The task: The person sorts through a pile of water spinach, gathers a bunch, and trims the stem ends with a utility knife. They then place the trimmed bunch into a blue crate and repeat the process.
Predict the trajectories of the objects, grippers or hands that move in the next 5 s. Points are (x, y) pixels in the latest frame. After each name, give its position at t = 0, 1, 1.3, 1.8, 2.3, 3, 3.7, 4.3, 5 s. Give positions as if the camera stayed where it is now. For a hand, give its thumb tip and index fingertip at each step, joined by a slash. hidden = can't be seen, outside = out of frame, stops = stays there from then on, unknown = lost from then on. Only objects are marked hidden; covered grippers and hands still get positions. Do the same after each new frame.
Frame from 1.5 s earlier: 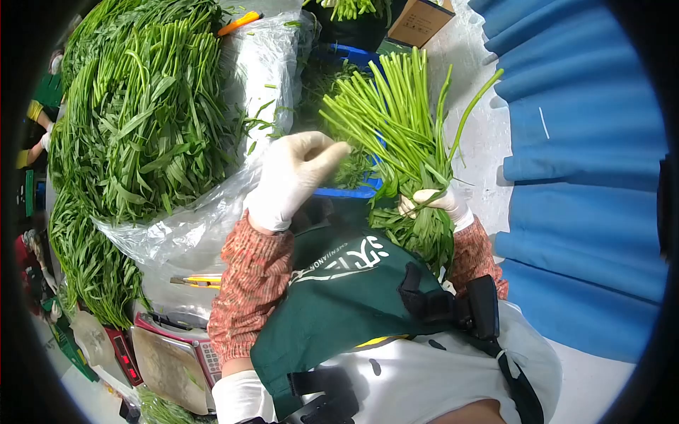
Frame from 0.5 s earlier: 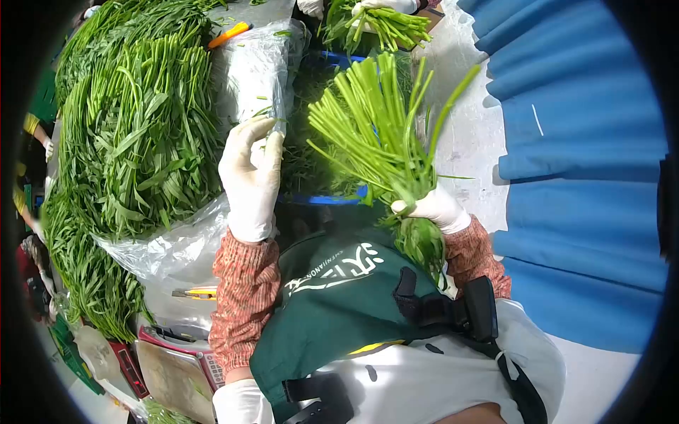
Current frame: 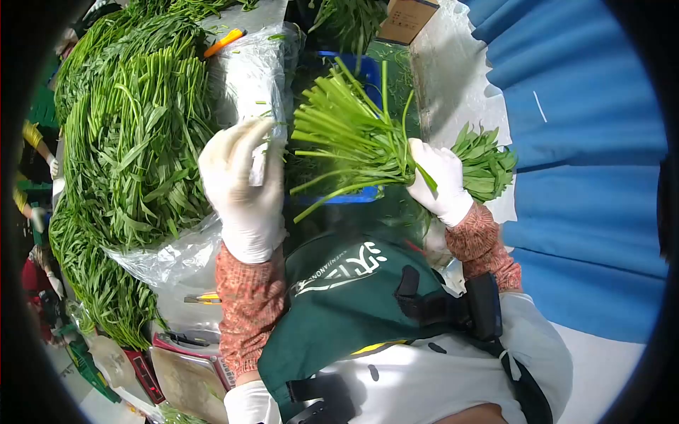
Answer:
bunch of water spinach: (398, 159) (422, 172) (419, 177) (408, 190) (399, 193) (384, 188) (359, 191) (341, 204) (357, 193)
bunch of water spinach: (348, 19) (348, 19) (348, 19) (208, 100) (128, 185) hidden (77, 278) (105, 284) hidden
left hand: (273, 146)/(267, 119) (314, 145)/(322, 121) (365, 198)/(370, 167) (191, 113)/(193, 83) (89, 232)/(84, 227) (61, 342)/(58, 342) (91, 317)/(85, 319) (102, 335)/(96, 328) (133, 276)/(123, 264)
right hand: (415, 169)/(415, 153) (441, 180)/(435, 167) (440, 188)/(434, 175) (420, 203)/(421, 184) (414, 205)/(408, 186) (400, 207)/(403, 173) (381, 182)/(376, 180) (362, 219)/(351, 189) (372, 216)/(375, 182)

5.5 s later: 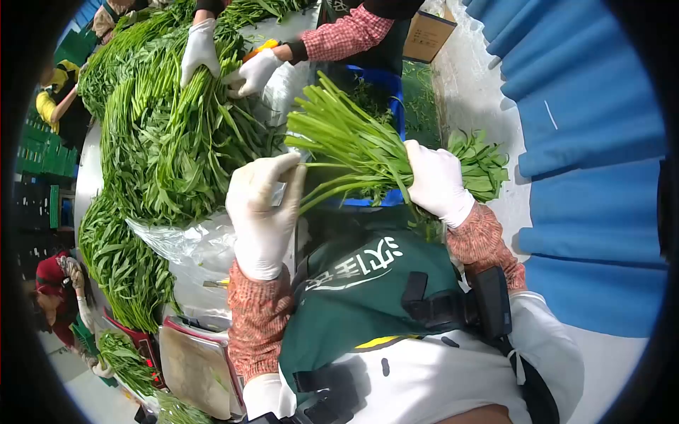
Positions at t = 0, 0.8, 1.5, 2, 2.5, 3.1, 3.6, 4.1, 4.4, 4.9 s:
bunch of water spinach: (395, 159) (401, 171) (441, 164) (433, 165) (419, 170) (443, 168) (435, 173) (430, 176) stops
left hand: (298, 172)/(294, 160) (336, 164)/(329, 166) (357, 153)/(366, 127) (369, 165)/(359, 164) (358, 164)/(358, 177) (302, 128)/(302, 109) (378, 171)/(389, 153) (383, 176)/(383, 168) (381, 178)/(384, 171) (365, 163)/(366, 160)
right hand: (413, 172)/(412, 157) (413, 178)/(409, 172) (458, 168)/(450, 156) (450, 167)/(441, 150) (438, 171)/(427, 156) (461, 170)/(452, 151) (450, 177)/(438, 155) (447, 180)/(438, 166) stops

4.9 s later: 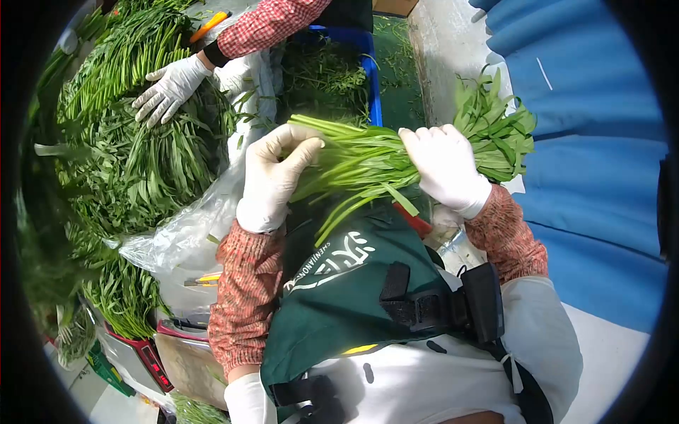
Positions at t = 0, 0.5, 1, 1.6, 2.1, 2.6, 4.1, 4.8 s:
bunch of water spinach: (403, 156) (420, 152) (416, 160) (430, 154) (427, 152) (421, 155) (392, 156) (395, 161)
left hand: (317, 146)/(319, 142) (224, 112)/(225, 104) (318, 164)/(325, 158) (249, 121)/(256, 77) (348, 163)/(343, 156) (250, 118)/(248, 122) (339, 151)/(328, 155) (345, 146)/(342, 131)
right hand: (426, 157)/(412, 141) (443, 157)/(428, 127) (435, 161)/(419, 136) (454, 158)/(439, 129) (450, 157)/(435, 128) (429, 176)/(424, 141) (396, 193)/(386, 168) (400, 196)/(384, 168)

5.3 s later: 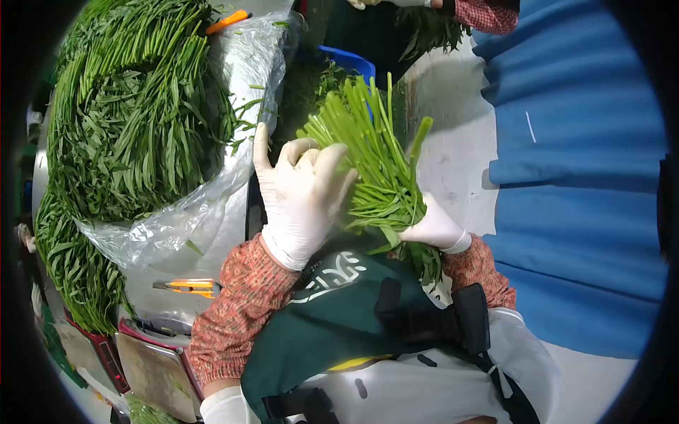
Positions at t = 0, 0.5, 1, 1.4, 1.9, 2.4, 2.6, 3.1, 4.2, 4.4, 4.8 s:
bunch of water spinach: (390, 191) (384, 194) (371, 198) (372, 206) (401, 175) (335, 176) (293, 168) (264, 161) (318, 136) (339, 167) (321, 136)
left hand: (342, 171)/(344, 142) (335, 180)/(337, 153) (339, 189)/(329, 184) (267, 129)/(251, 135) (268, 173)/(259, 166) (317, 215)/(325, 158) (277, 162)/(284, 122) (278, 159)/(269, 136) (258, 184)/(216, 115) (226, 195)/(185, 155) (343, 253)/(339, 228)
right hand: (391, 232)/(381, 200) (385, 232)/(376, 205) (378, 238)/(365, 201) (380, 242)/(365, 212) (420, 209)/(396, 206) (347, 203)/(347, 164) (311, 210)/(317, 178) (324, 202)/(314, 144) (360, 200)/(360, 174) (364, 196)/(370, 175) (367, 187)/(371, 160)

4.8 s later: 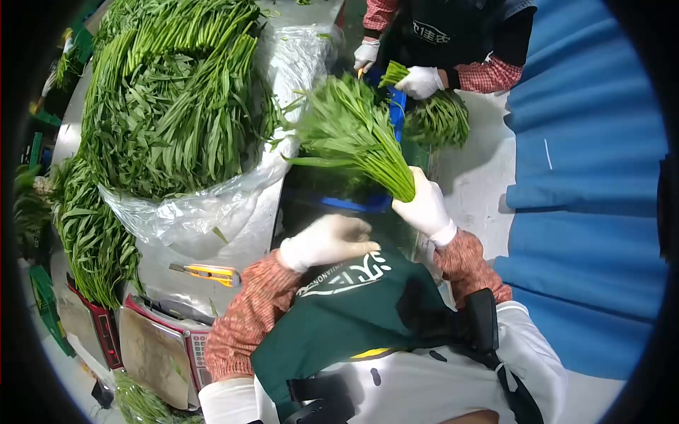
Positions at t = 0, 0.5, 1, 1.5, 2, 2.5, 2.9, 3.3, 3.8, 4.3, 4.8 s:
bunch of water spinach: (361, 143) (256, 153) (330, 148) (331, 154) (342, 181) (348, 196) (332, 190) (318, 185) (312, 182) (307, 183) (306, 185)
left hand: (372, 249)/(370, 228) (330, 178)/(331, 152) (296, 198)/(296, 178) (290, 203)/(290, 181) (273, 185)/(275, 170) (253, 184)/(252, 179) (242, 186)/(242, 175) (244, 186)/(241, 176) (243, 186)/(240, 175) stops
right hand: (397, 194)/(403, 170) (321, 217)/(325, 123) (376, 96)/(331, 103) (385, 82)/(333, 85) (423, 133)/(368, 135) (491, 96)/(435, 79) (532, 113)/(485, 80) (463, 152)/(468, 134) (415, 141)/(410, 123) (395, 148)/(403, 130) (373, 150)/(385, 126)

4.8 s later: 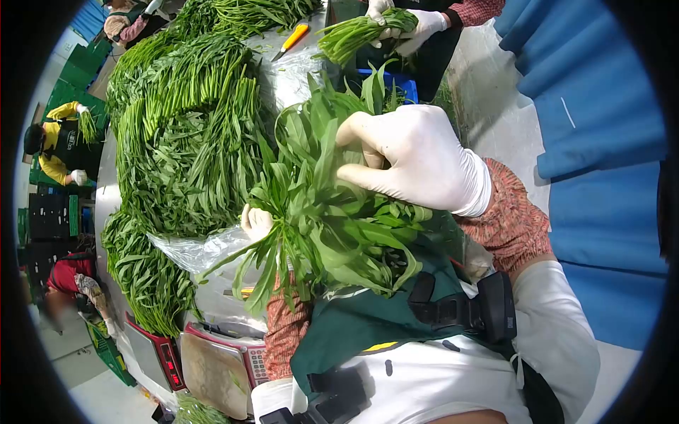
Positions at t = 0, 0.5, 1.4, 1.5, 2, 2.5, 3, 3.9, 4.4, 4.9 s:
bunch of water spinach: (329, 201) (329, 204) (318, 192) (315, 188) (323, 190) (335, 194) (314, 171) (273, 265) (104, 310) (106, 314)
left hand: (272, 210)/(265, 202) (272, 212)/(265, 205) (278, 214)/(271, 206) (278, 214)/(272, 206) (283, 216)/(276, 209) (295, 215)/(286, 202) (350, 214)/(351, 207) (290, 312)/(287, 285) (232, 335)/(227, 317) (207, 348)/(199, 333)
right hand: (350, 167)/(354, 143) (342, 181)/(359, 160) (428, 77)/(431, 80) (419, 100)/(427, 99) (426, 106)/(440, 117) (420, 82)/(419, 80) (377, 250)/(342, 256) (270, 268)/(243, 277) (104, 299)/(93, 313) (107, 316)/(105, 321)

